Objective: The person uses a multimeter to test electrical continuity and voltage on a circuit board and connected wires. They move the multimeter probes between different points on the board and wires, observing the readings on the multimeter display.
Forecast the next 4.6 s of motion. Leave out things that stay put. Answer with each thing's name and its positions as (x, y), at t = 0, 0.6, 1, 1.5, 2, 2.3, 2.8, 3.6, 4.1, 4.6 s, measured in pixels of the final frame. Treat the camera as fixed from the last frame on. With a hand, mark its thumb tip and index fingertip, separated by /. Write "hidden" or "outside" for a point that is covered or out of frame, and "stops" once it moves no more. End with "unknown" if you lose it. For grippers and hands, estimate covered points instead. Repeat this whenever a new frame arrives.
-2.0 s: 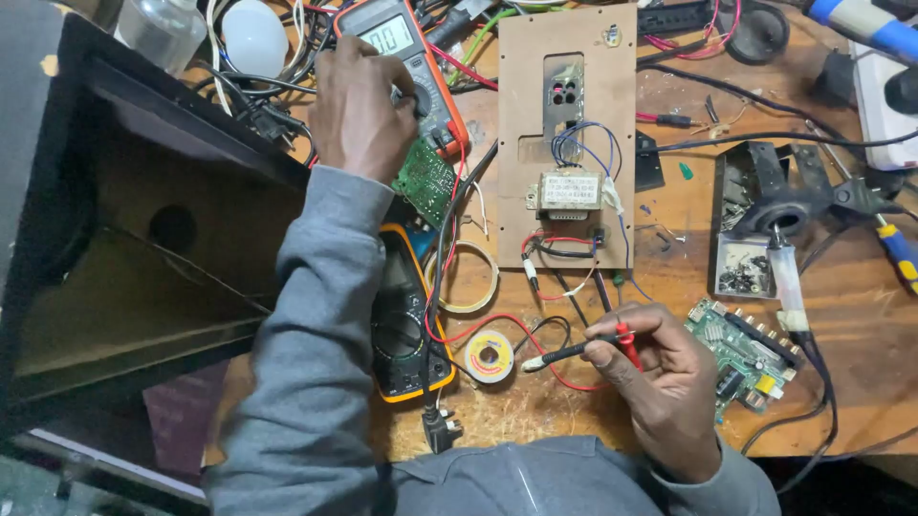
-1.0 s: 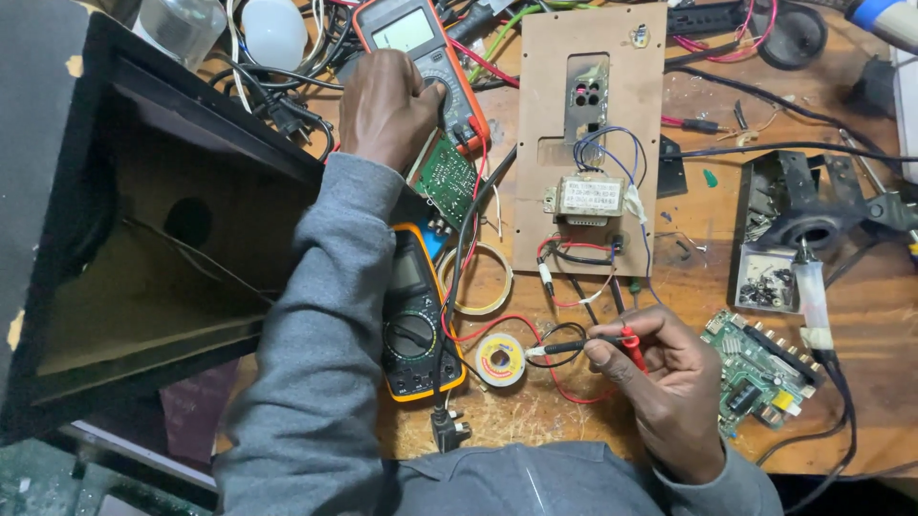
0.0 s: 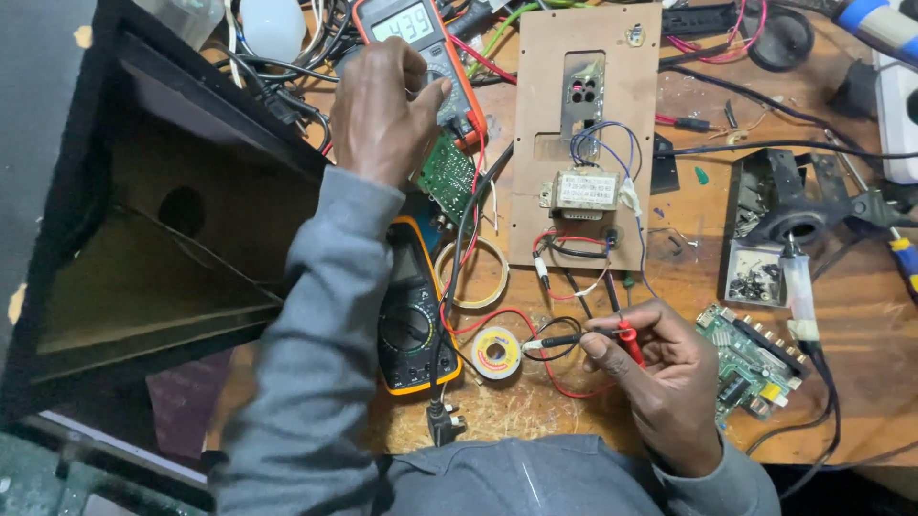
red multimeter probe: (631, 343) (624, 330) (590, 343) (587, 354) (593, 353) (602, 356) (853, 357) (887, 271) (905, 226) outside
black multimeter probe: (559, 341) (556, 322) hidden hidden hidden hidden hidden hidden hidden hidden
black mains plug with cord: (871, 209) (871, 209) (871, 209) (871, 209) (871, 209) (871, 209) (871, 209) (871, 209) (883, 210) outside
left hand: (445, 82)/(415, 82) (555, 329)/(586, 307) (572, 345)/(591, 325) (574, 345)/(578, 345) (585, 345)/(585, 350) (597, 348)/(598, 348) (551, 321)/(568, 308) (638, 405)/(656, 408) (616, 387)/(632, 383) (583, 367)/(618, 348)
right hand: (587, 342)/(597, 330) (637, 331)/(598, 315) (594, 351)/(584, 339) (582, 361)/(574, 346) (593, 362)/(572, 355) (600, 362)/(580, 364) (887, 342)/(786, 331) (824, 322)/(810, 325) (879, 228)/(895, 194) outside/(792, 474)

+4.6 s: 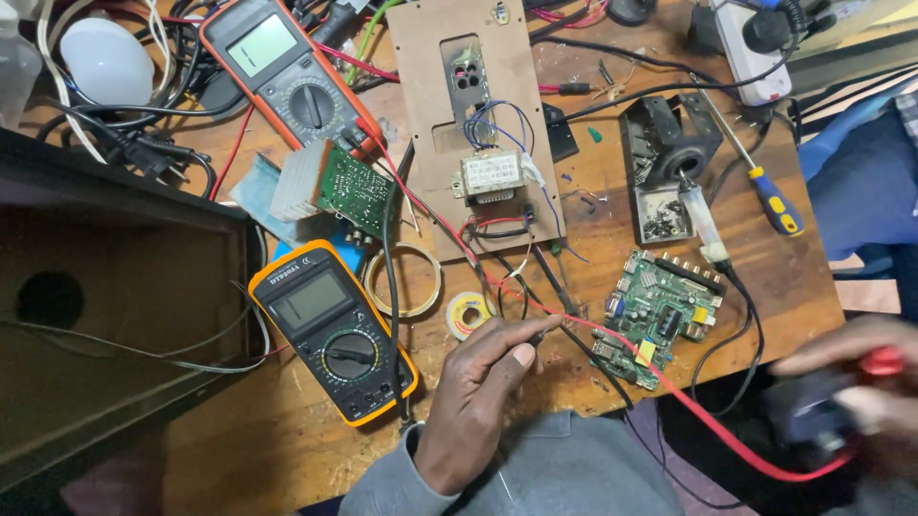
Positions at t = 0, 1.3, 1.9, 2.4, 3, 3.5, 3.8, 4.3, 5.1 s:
red multimeter probe: (881, 364) (574, 328) (577, 324) (580, 320) (577, 321) (581, 321) (577, 272) (572, 204) (574, 214)
black mains plug with cord: (815, 413) (521, 292) stops
small metal transformer: (491, 175) (491, 175) (491, 175) (491, 175) (491, 175) (491, 175) (491, 175) (491, 175) (466, 183)
left hand: (529, 346)/(558, 317) (518, 319)/(522, 311) (517, 307)/(514, 315) (510, 323)/(517, 313) (510, 315)/(513, 322) (508, 323)/(516, 319) (519, 311)/(522, 311) (519, 309)/(516, 324) (524, 306)/(519, 319)
right hand: (781, 415)/(733, 386) (545, 310)/(541, 302) (549, 301)/(546, 293) (549, 302)/(545, 292) (549, 304)/(545, 292) (552, 302)/(547, 292) (580, 284)/(578, 273) (546, 211)/(557, 180) (522, 243)/(550, 171)

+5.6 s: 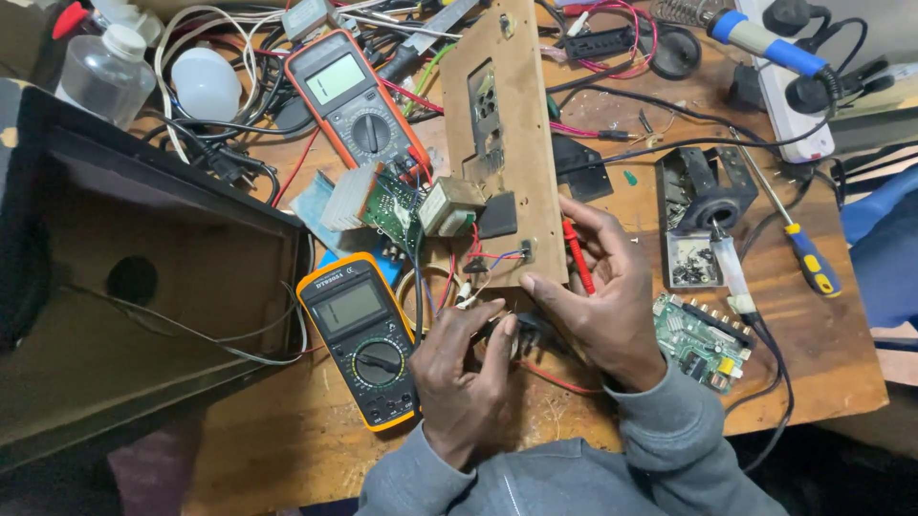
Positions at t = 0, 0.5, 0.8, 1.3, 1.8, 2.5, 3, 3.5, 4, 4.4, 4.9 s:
red multimeter probe: (578, 258) (542, 287) (495, 313) (506, 305) (556, 295) (640, 241) (558, 350) (596, 320) (604, 340) stops
black mains plug with cord: (528, 333) hidden hidden hidden hidden (542, 332) (532, 326) (548, 305) stops
wooden speaker back panel: (502, 146) (478, 147) (489, 153) (479, 148) (502, 152) (557, 144) stops
small metal transformer: (449, 208) (449, 208) (449, 208) (449, 208) (473, 191) (470, 198) stops
wires with white taped splice: (465, 292) hidden hidden hidden hidden (555, 252) (540, 252) stops
left hand: (509, 321)/(504, 308) (516, 338)/(519, 340) (520, 345)/(505, 356) (522, 342)/(507, 354) (527, 331)/(529, 325) (525, 337)/(526, 320) (515, 331)/(517, 321) (537, 319)/(543, 319) stops
right hand: (523, 276)/(557, 201) (485, 285)/(527, 253) (507, 298)/(497, 287) (515, 296)/(508, 282) (525, 267)/(559, 244) (619, 236)/(647, 210) (558, 342)/(547, 309) (574, 307)/(570, 294) (581, 324)/(576, 301) stops

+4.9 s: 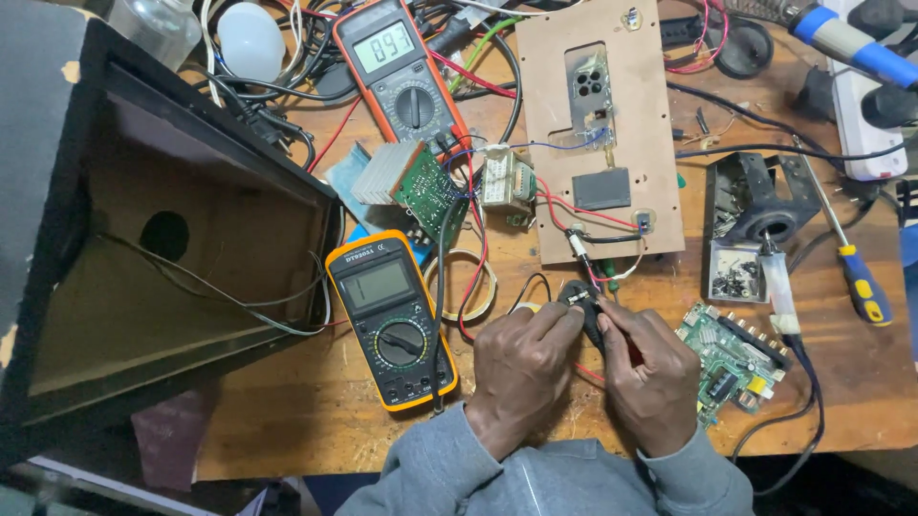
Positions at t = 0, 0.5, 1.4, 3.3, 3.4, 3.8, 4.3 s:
red multimeter probe: (628, 341) (628, 341) (549, 346) (423, 278) (424, 275) (432, 279) (432, 283)
black mains plug with cord: (579, 298) (580, 298) (617, 299) outside outside outside (909, 142)
left hand: (570, 318)/(574, 320) (565, 320)/(576, 322) (581, 387)/(593, 346) (454, 294)/(465, 283) (457, 290)/(466, 277) (468, 290)/(473, 279) (469, 293)/(474, 281)
right hand: (605, 322)/(603, 301) (607, 322)/(602, 299) (599, 398)/(593, 354) outside outside outside (916, 167)/outside

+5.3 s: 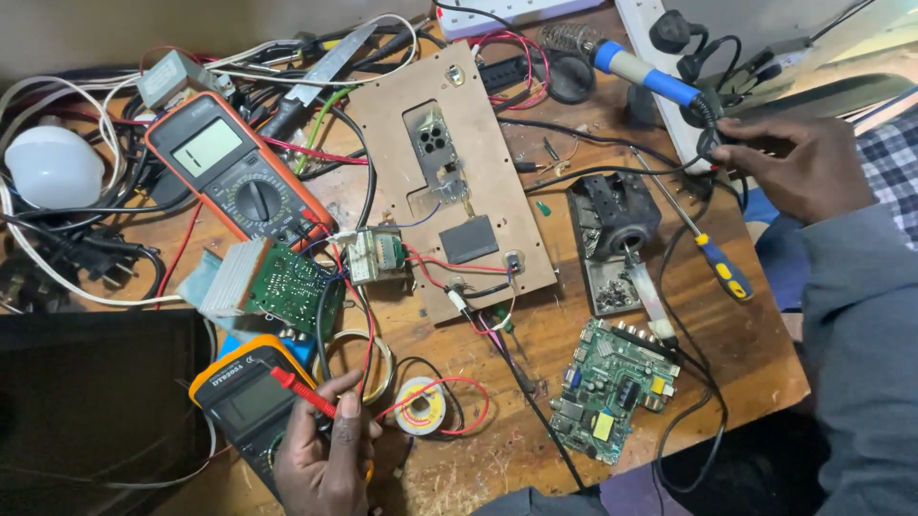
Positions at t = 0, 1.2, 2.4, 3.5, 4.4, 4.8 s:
red multimeter probe: (304, 393) (331, 389) (338, 402) (340, 400) (347, 393) (357, 328)
small metal transformer: (376, 255) (376, 255) (371, 265) (473, 234) (467, 240) (467, 240)
wires with white taped splice: (458, 300) (458, 300) (458, 300) (458, 300) (458, 300) (486, 320)
left hand: (346, 394)/(357, 374) (350, 416)/(369, 384) (345, 433)/(360, 397) (351, 429)/(363, 393) (371, 415)/(362, 377) (395, 360)/(322, 318)
right hand: (713, 159)/(721, 128) (500, 360)/(496, 351) (371, 299)/(352, 243) (443, 259)/(469, 190) (559, 303)/(560, 306) (500, 343)/(508, 320)

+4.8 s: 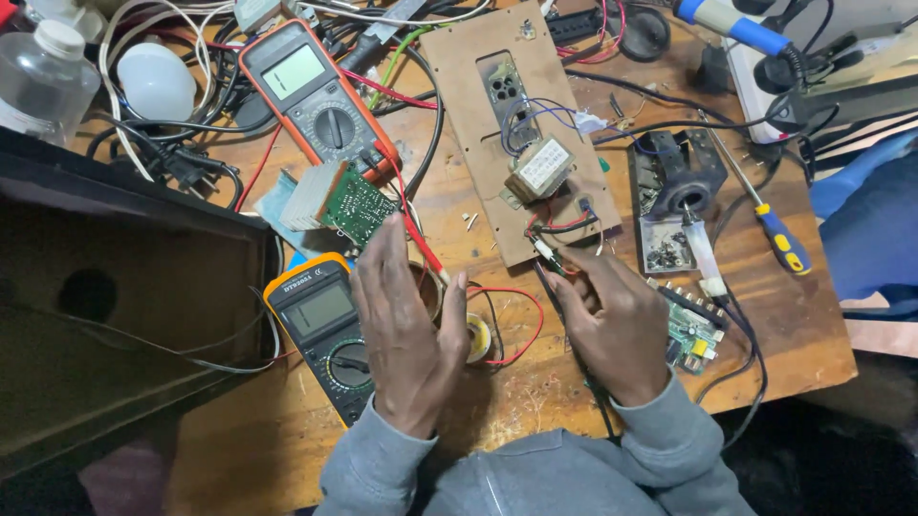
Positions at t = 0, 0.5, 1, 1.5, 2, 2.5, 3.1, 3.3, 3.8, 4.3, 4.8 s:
left hand: (458, 274)/(400, 220) (533, 245)/(531, 238) (524, 235)/(520, 242) (521, 243)/(515, 251) (522, 237)/(518, 245) (524, 243)/(520, 250) (522, 244)/(520, 251) (524, 245)/(519, 251) stops
right hand: (553, 276)/(564, 255) (565, 279)/(562, 271) (591, 281)/(610, 268) (549, 247)/(542, 233) (552, 255)/(545, 245) (549, 251)/(547, 249) (545, 256)/(531, 263) (551, 262)/(540, 265) (554, 257)/(550, 259) (552, 271)/(540, 265) (550, 265)/(557, 258)

